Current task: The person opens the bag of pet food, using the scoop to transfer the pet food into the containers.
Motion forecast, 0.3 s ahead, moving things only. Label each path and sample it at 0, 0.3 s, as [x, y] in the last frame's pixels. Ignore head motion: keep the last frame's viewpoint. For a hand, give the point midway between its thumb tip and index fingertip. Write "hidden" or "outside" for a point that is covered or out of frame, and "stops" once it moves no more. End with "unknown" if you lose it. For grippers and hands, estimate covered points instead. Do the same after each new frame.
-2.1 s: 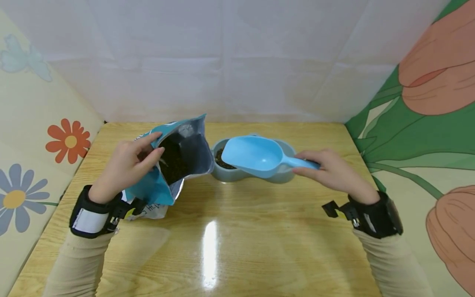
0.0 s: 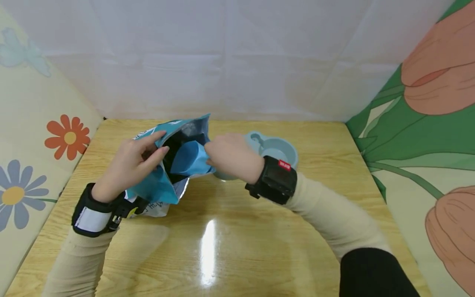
right hand: [223, 162] [210, 156]

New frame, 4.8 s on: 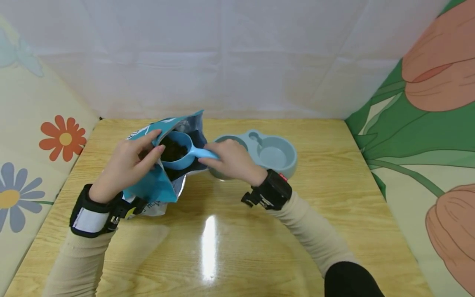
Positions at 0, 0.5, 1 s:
light blue plastic scoop: [182, 152] [194, 151] [207, 150]
scoopful of brown kibble: [173, 149] [180, 148] [191, 146]
right hand: [213, 160] [229, 158] [247, 160]

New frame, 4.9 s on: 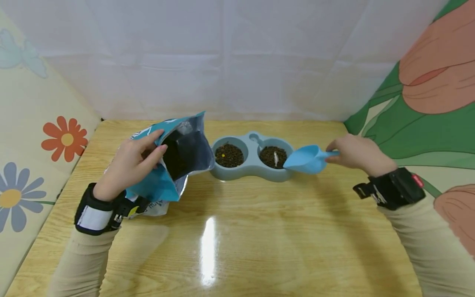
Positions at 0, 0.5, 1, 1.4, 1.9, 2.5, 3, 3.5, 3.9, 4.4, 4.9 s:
light blue plastic scoop: [309, 159] [304, 163] [299, 165] [312, 167] [323, 174] [320, 178] [320, 179] [321, 179] [322, 183] stops
right hand: [336, 158] [338, 172] [329, 181] [338, 189] [347, 197] [342, 200] [338, 203] [337, 197] [316, 191] [284, 188] [265, 184]

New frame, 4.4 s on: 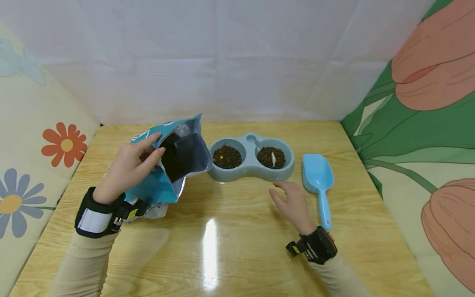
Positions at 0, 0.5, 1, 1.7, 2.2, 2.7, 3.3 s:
blue and white pet food bag: [164, 167] [164, 167] [164, 167] [164, 167] [162, 166] [153, 166] [158, 162]
left hand: [172, 142] [172, 143] [172, 143] [172, 143] [173, 143] [156, 137] [152, 131]
right hand: [281, 188] [263, 184] [247, 173] [221, 164] [221, 159] [203, 148] [206, 131]

